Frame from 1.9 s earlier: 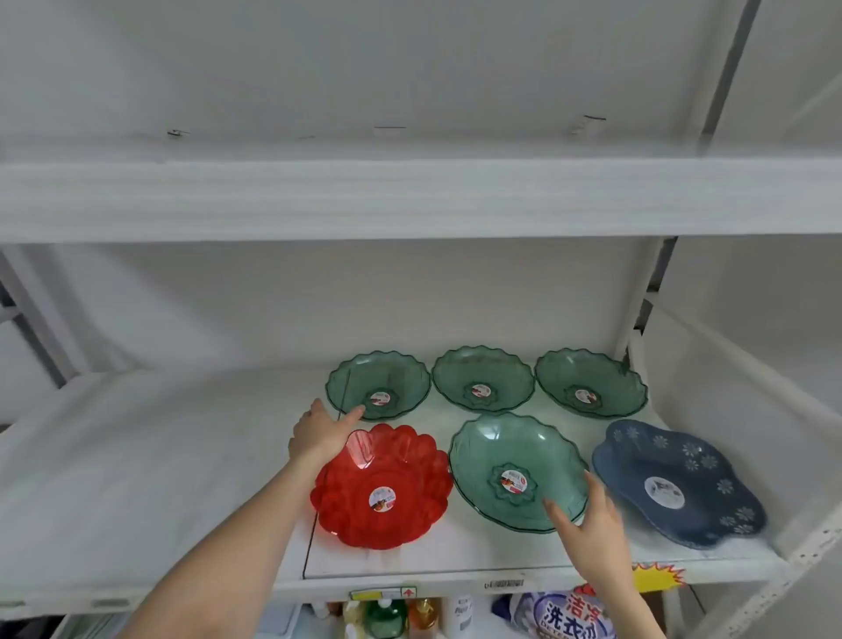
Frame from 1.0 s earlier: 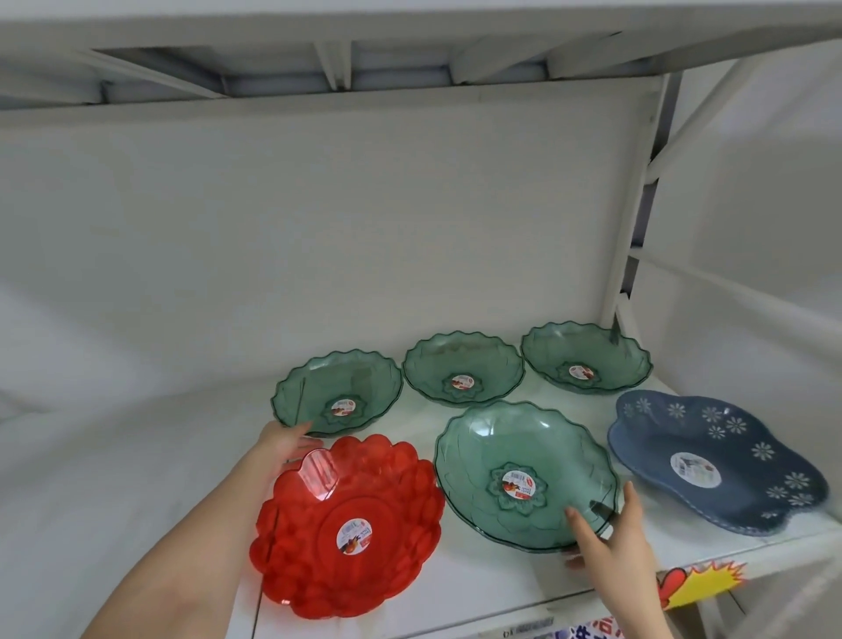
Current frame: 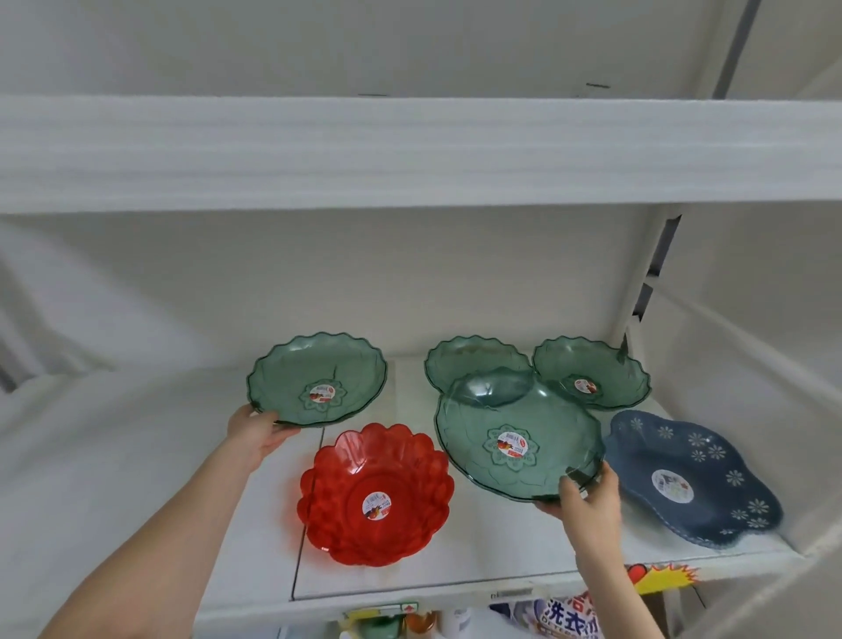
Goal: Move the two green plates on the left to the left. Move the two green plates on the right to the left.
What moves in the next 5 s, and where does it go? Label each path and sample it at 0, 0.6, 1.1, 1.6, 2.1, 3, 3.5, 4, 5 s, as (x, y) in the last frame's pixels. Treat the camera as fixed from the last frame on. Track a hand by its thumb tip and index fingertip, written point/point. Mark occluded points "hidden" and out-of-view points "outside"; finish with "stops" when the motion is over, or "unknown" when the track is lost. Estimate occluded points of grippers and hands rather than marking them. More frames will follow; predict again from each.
green scalloped plate: (317, 379) (164, 413) outside (9, 414) (53, 410) stops
green scalloped plate: (518, 435) (373, 420) (191, 401) (166, 398) (185, 399) stops
left hand: (280, 416)/(272, 406) (86, 462)/(94, 439) outside outside outside outside (127, 485)/(138, 431) (388, 459)/(357, 412) (501, 394)/(462, 380)
right hand: (565, 483)/(584, 451) (403, 473)/(431, 443) (203, 443)/(235, 418) (162, 432)/(198, 411) (181, 429)/(219, 413) (94, 472)/(169, 418) (259, 520)/(351, 447) (557, 494)/(608, 435) (635, 391)/(652, 372)

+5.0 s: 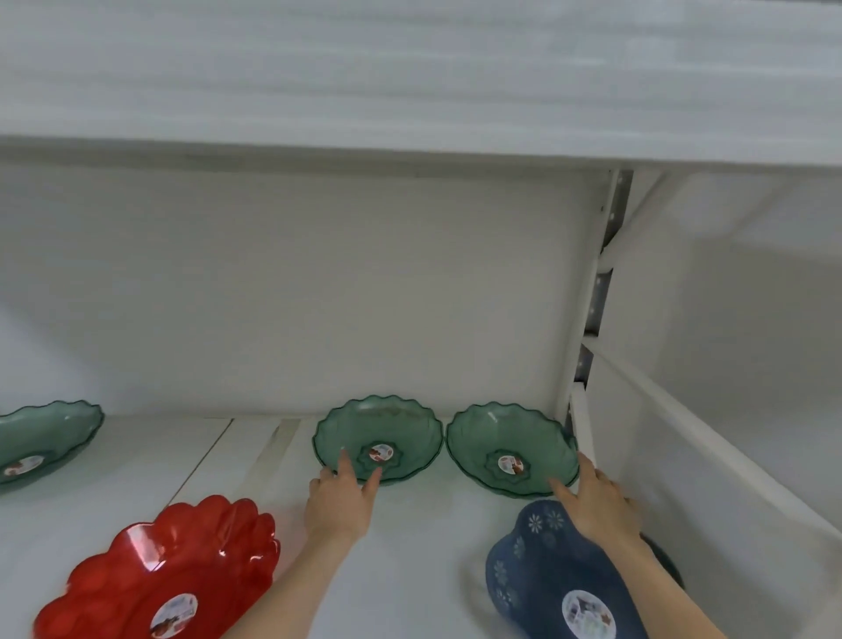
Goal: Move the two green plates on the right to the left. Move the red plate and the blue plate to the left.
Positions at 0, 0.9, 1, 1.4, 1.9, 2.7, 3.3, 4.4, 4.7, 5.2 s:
green scalloped plate: (378, 437) (375, 441) (376, 432) (322, 422) (116, 418) outside outside outside stops
green scalloped plate: (512, 449) (513, 445) (517, 438) (492, 422) (326, 425) outside outside (14, 444) (1, 442) (1, 442)
left hand: (378, 467)/(341, 446) (354, 478)/(355, 465) (352, 466)/(343, 452) (280, 465)/(261, 446) (13, 475)/(13, 450) outside outside outside outside outside
right hand: (550, 474)/(578, 450) (568, 471)/(555, 477) (571, 466)/(558, 473) (556, 462)/(552, 452) (371, 474)/(396, 458) outside/(25, 477) outside/(16, 447) (1, 468)/(43, 475) outside outside

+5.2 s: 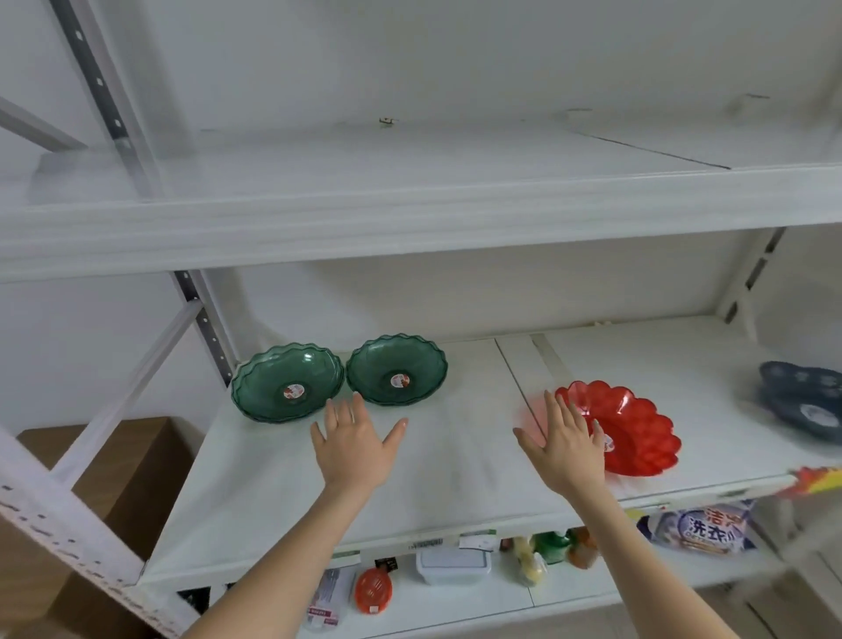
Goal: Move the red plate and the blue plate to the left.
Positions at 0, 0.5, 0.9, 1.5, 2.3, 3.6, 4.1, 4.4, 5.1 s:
red flower-shaped plate: (620, 428) (620, 428) (620, 428) (620, 428) (614, 427) (648, 433) (570, 458) (451, 474) (246, 473)
blue plate with white flowers: (805, 401) (805, 401) (805, 401) (805, 401) (826, 407) (827, 390) (735, 389) (638, 407) (409, 433)
left hand: (401, 416)/(353, 391) (586, 427)/(514, 411) (667, 435)/(586, 423) (699, 438)/(629, 446) (641, 459)/(611, 467) (677, 475)/(647, 468) (590, 517)/(549, 493) (463, 537)/(426, 513) (232, 531)/(210, 504)
right hand: (518, 421)/(551, 387) (709, 434)/(732, 395) (833, 439)/outside outside outside outside (803, 433)/(796, 411) (697, 451)/(693, 429) (439, 475)/(449, 456)

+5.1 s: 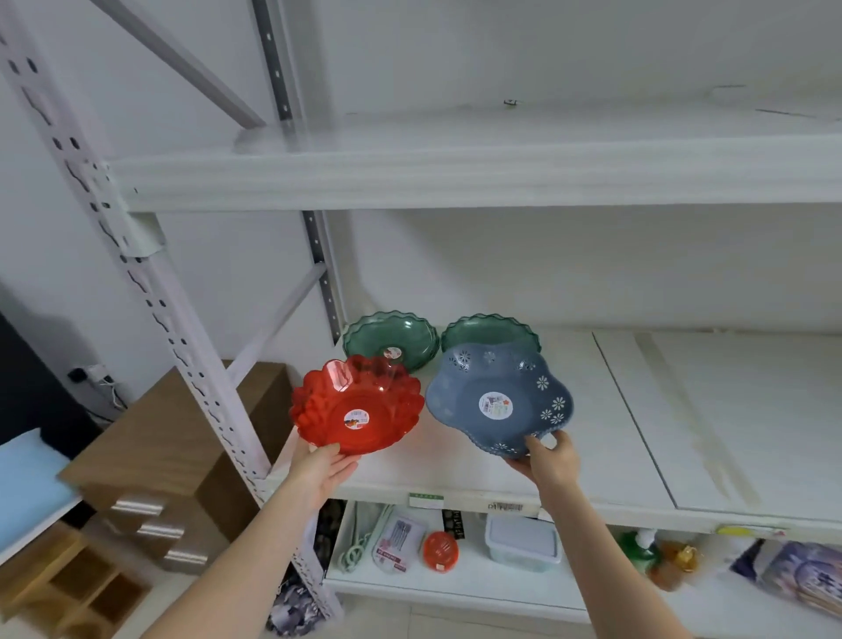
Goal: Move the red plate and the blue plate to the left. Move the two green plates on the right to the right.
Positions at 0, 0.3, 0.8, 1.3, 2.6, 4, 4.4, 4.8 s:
green scalloped plate: (391, 343) (391, 343) (391, 343) (391, 343) (391, 343) (437, 326) (520, 333) (598, 351)
green scalloped plate: (489, 336) (489, 336) (489, 336) (489, 336) (489, 336) (569, 342) (673, 342) (791, 359)
green scalloped plate: (391, 339) (391, 339) (391, 339) (391, 339) (391, 339) (438, 321) (520, 328) (599, 346)
green scalloped plate: (489, 332) (489, 332) (489, 332) (489, 332) (489, 332) (571, 336) (674, 337) (793, 354)
red flower-shaped plate: (357, 404) (365, 422) stops
blue plate with white flowers: (499, 398) (491, 425) (499, 442) stops
left hand: (343, 447)/(326, 424) (350, 463)/(334, 437) (345, 461)/(330, 441) (329, 416)/(296, 421) (369, 355)/(336, 340) (408, 337)/(411, 336) (490, 352)/(490, 346) (573, 371)/(561, 367)
right hand: (525, 439)/(536, 425) (511, 466)/(524, 451) (517, 484)/(530, 474) (540, 447)/(578, 447) (514, 357)/(549, 348) (605, 373)/(599, 366) (718, 378)/(709, 370) outside/(831, 392)

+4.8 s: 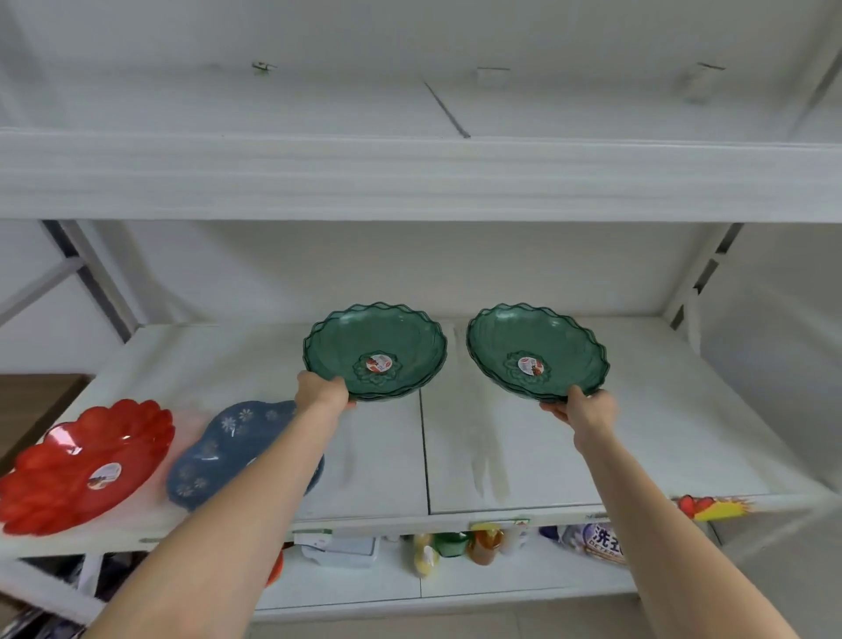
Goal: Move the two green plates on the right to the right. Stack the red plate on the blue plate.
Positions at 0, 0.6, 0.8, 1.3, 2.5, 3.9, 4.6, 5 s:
green scalloped plate: (375, 354) (517, 352) (530, 355) (529, 354) (528, 347) stops
green scalloped plate: (537, 356) (657, 348) (655, 348) (640, 352) (629, 344) stops
green scalloped plate: (375, 349) (517, 348) (530, 351) (529, 350) (528, 343) stops
green scalloped plate: (538, 350) (658, 343) (656, 344) (641, 348) (629, 340) stops
blue plate with white flowers: (239, 456) (239, 456) (239, 456) (239, 456) (239, 456) (239, 456) (271, 468) (280, 471)
left hand: (331, 382)/(327, 376) (497, 379)/(480, 373) (515, 381)/(496, 375) (519, 382)/(500, 375) (480, 392)/(436, 370) (39, 501)/outside (44, 498)/(33, 471) (46, 501)/(43, 484)
right hand: (573, 398)/(567, 386) (703, 380)/(693, 371) (698, 381)/(688, 373) (680, 381)/(672, 370) (649, 381)/(674, 350) (270, 480)/(327, 446) (302, 491)/(328, 479) (323, 496)/(326, 500)

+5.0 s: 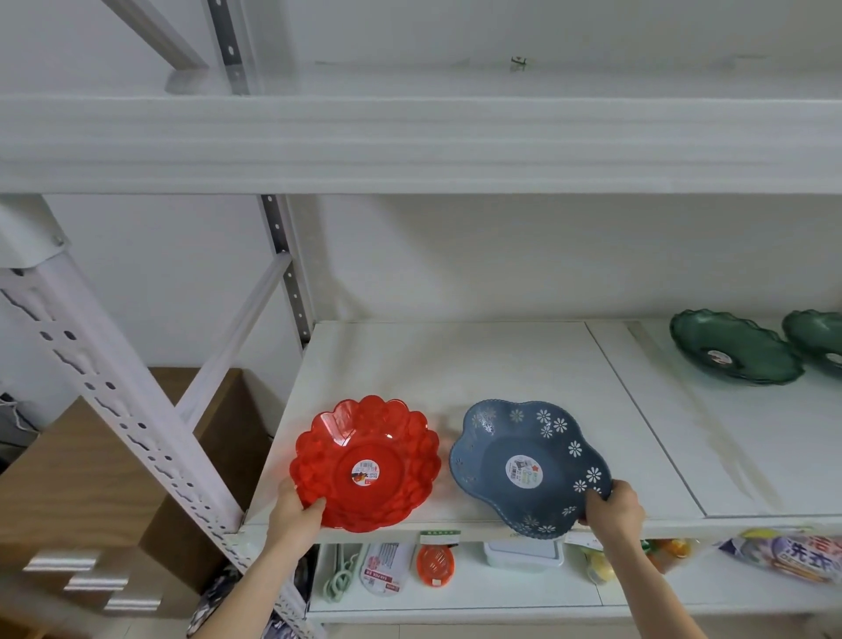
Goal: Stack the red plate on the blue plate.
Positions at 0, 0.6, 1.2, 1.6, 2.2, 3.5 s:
red flower-shaped plate: (366, 462) (478, 427) (677, 421) (839, 411) outside outside
blue plate with white flowers: (529, 468) (653, 439) outside outside outside outside
left hand: (330, 489)/(312, 473) (447, 466)/(418, 444) (665, 460)/(632, 437) outside/(806, 423) outside outside
right hand: (592, 495)/(589, 499) (739, 475)/(726, 476) outside outside outside outside

